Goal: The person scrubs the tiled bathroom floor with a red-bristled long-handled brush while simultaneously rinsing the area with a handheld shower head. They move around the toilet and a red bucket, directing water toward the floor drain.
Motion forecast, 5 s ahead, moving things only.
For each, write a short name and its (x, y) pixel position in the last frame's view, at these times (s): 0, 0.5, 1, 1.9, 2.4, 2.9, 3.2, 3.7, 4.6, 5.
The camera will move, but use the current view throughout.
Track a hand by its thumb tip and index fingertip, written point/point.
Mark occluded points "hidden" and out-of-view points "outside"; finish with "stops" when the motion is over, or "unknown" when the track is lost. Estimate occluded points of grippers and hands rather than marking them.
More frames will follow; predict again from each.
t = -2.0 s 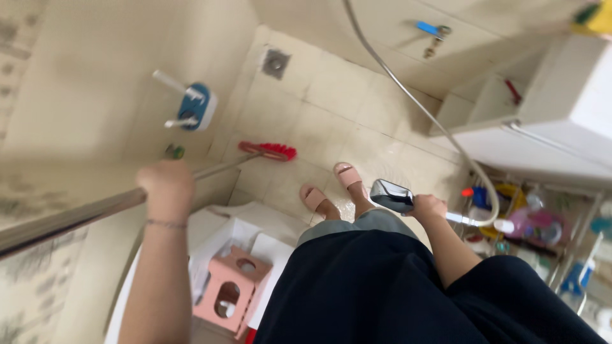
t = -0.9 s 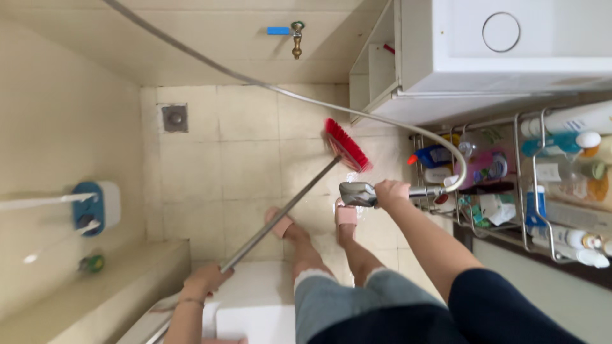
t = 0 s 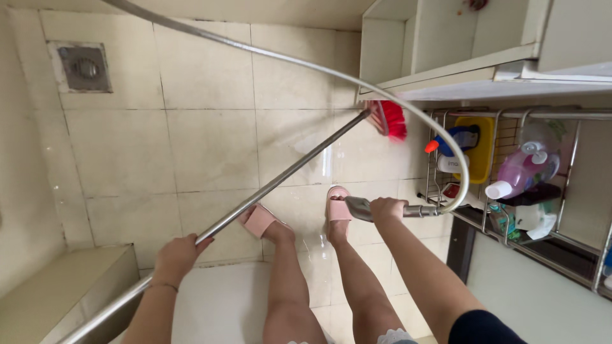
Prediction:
red-bristled long-handled brush: (268, 188) (292, 184) (293, 191) (330, 179) (275, 172) (205, 189) (231, 211) (288, 213) (323, 183) (291, 178)
chrome handheld shower head with hose: (373, 209) (374, 207) (377, 196) (375, 199) (379, 197) (355, 186) (356, 190) (376, 183) (377, 191) (384, 196)
left hand: (211, 239)/(195, 246) (259, 226)/(245, 230) (255, 239)/(244, 247) (316, 196)/(304, 200) (268, 184)/(251, 192) (138, 305)/(121, 323) (147, 332)/outside (254, 247)/(236, 254) (323, 188)/(312, 190) (292, 183)/(277, 194)
right hand: (384, 215)/(383, 212) (383, 214)/(383, 210) (380, 202)/(383, 199) (383, 200)/(384, 201) (386, 197)/(387, 196) (365, 187)/(367, 186) (367, 191)/(368, 189) (385, 183)/(387, 183) (385, 193)/(385, 191) (392, 197)/(393, 195)

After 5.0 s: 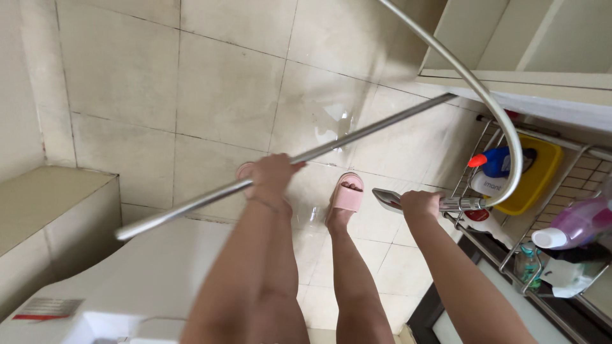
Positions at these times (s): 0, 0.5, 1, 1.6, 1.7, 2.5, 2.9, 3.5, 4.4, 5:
red-bristled long-handled brush: (306, 157) (353, 155) (252, 149) (175, 169) (176, 186) (291, 176) (309, 185) (375, 183) (218, 167) (280, 188)
chrome handheld shower head with hose: (404, 203) (404, 200) (417, 190) (402, 178) (402, 182) (424, 190) (455, 190) (443, 194) (424, 185) (444, 197)
left hand: (306, 163)/(285, 171) (357, 161)/(342, 165) (238, 163)/(216, 169) (70, 267)/(41, 282) (79, 270)/(45, 285) (262, 208)/(244, 209) (290, 208)/(279, 206) (383, 189)/(369, 191) (171, 217)/(150, 226) (277, 200)/(263, 201)
right hand: (413, 207)/(414, 205) (415, 207)/(418, 204) (430, 192)/(431, 188) (416, 183)/(416, 181) (413, 184)/(414, 183) (432, 198)/(434, 195) (463, 196)/(465, 186) (453, 201)/(455, 196) (433, 188)/(432, 185) (455, 205)/(455, 197)

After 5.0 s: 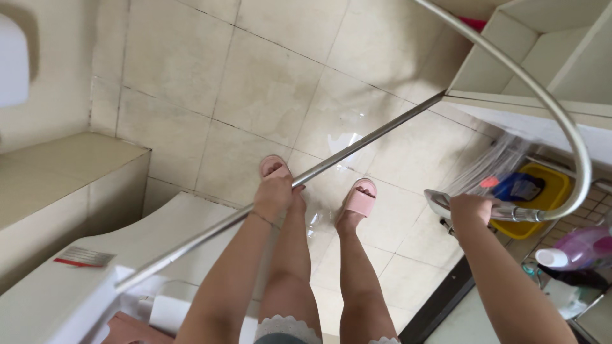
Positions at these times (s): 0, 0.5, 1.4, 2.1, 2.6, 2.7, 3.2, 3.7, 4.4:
red-bristled long-handled brush: (306, 177) (343, 177) (291, 161) (70, 219) outside outside outside (8, 251) (27, 289)
chrome handheld shower head with hose: (454, 207) (454, 209) (438, 214) (389, 221) (352, 212) (337, 205) (302, 121) hidden hidden
left hand: (302, 187)/(288, 187) (336, 192)/(322, 189) (271, 177)/(254, 171) (32, 249)/(45, 238) outside outside (4, 236)/(8, 243) (45, 239)/(46, 244) (71, 277)/(65, 278)
right hand: (464, 216)/(465, 209) (459, 218)/(462, 210) (450, 219)/(449, 214) (394, 244)/(419, 234) (335, 242)/(368, 236) (314, 244)/(350, 233) (249, 199)/(294, 206) unknown

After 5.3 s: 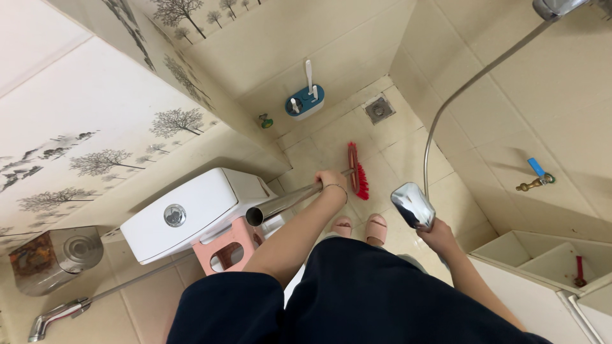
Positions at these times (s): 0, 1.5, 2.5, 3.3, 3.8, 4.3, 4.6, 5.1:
red-bristled long-handled brush: (320, 185) (318, 186) (254, 103) (219, 87) (212, 77) stops
chrome handheld shower head with hose: (417, 210) (409, 227) (441, 209) (426, 249) (385, 221) (400, 220) (419, 233) (456, 195)
left hand: (334, 192)/(331, 187) (333, 190)/(330, 186) (275, 106)/(274, 106) (239, 99)/(234, 86) (370, 160)/(375, 162) (372, 185)/(373, 188) (348, 187)/(351, 188) (341, 168)/(342, 163)
right hand: (418, 227)/(423, 224) (414, 246)/(418, 242) (431, 226)/(436, 228) (431, 270)/(437, 268) (386, 240)/(399, 240) (396, 242)/(411, 239) (410, 251)/(423, 253) (428, 201)/(431, 216)

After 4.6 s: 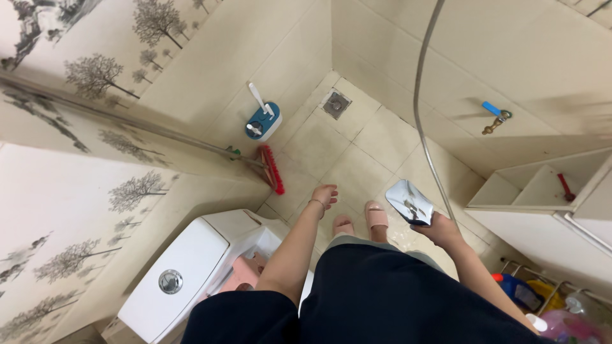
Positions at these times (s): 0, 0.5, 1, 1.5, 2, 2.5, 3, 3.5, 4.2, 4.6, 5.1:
red-bristled long-handled brush: (158, 130) (158, 130) (150, 126) (213, 144) (315, 179) (310, 188) (305, 188) (312, 170) (319, 167) (313, 175) (298, 186)
chrome handheld shower head with hose: (413, 207) (432, 160) (443, 158) (450, 161) (476, 137) (462, 123) (463, 112) (473, 111) (487, 110) (477, 113) (478, 111)
left hand: (333, 187)/(336, 187) (320, 173)/(319, 167) (169, 124)/(157, 121) (228, 139)/(226, 140) (314, 192)/(308, 191) (304, 218)/(297, 226) (302, 208)/(295, 213) (312, 184)/(308, 183) (322, 174)/(316, 187) (317, 188)/(316, 201) (294, 203)/(288, 202)
right hand: (411, 228)/(424, 224) (409, 176)/(417, 188) (420, 173)/(428, 182) (426, 175)/(436, 184) (451, 154)/(460, 164) (445, 141)/(455, 149) (444, 132)/(453, 138) (449, 130)/(458, 140) (462, 129)/(470, 135) (454, 133)/(463, 142) (453, 128)/(462, 136)

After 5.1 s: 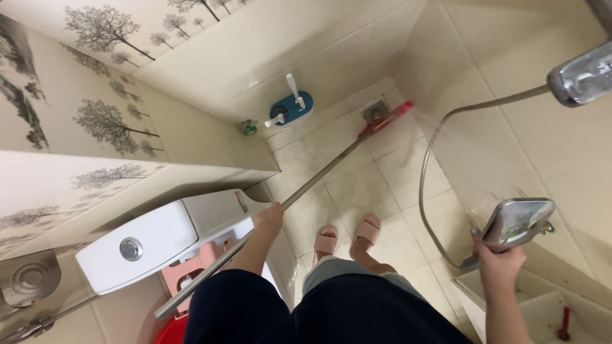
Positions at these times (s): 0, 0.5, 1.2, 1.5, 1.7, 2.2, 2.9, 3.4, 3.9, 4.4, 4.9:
red-bristled long-handled brush: (292, 200) (309, 172) (289, 167) (314, 156) (311, 157) (327, 174) (327, 174) (293, 187) (308, 177) (333, 181) (282, 147)
chrome handheld shower head with hose: (513, 227) (529, 237) (513, 239) (517, 250) (514, 249) (516, 248) (502, 243) (508, 254) (512, 269) (506, 281) (461, 246)
left hand: (282, 212)/(277, 208) (301, 181)/(300, 180) (291, 172)/(282, 174) (316, 163)/(308, 163) (314, 165)/(305, 165) (328, 181)/(318, 182) (326, 184)/(318, 182) (280, 198)/(277, 193) (302, 184)/(299, 179) (334, 193)/(326, 193) (284, 154)/(274, 152)
right hand: (475, 231)/(481, 243) (490, 239)/(501, 248) (477, 241)/(487, 248) (480, 252)/(494, 263) (480, 253)/(490, 266) (483, 251)/(492, 257) (469, 246)/(475, 259) (475, 254)/(484, 260) (480, 272)/(489, 281) (475, 285)/(482, 293) (450, 269)/(464, 269)

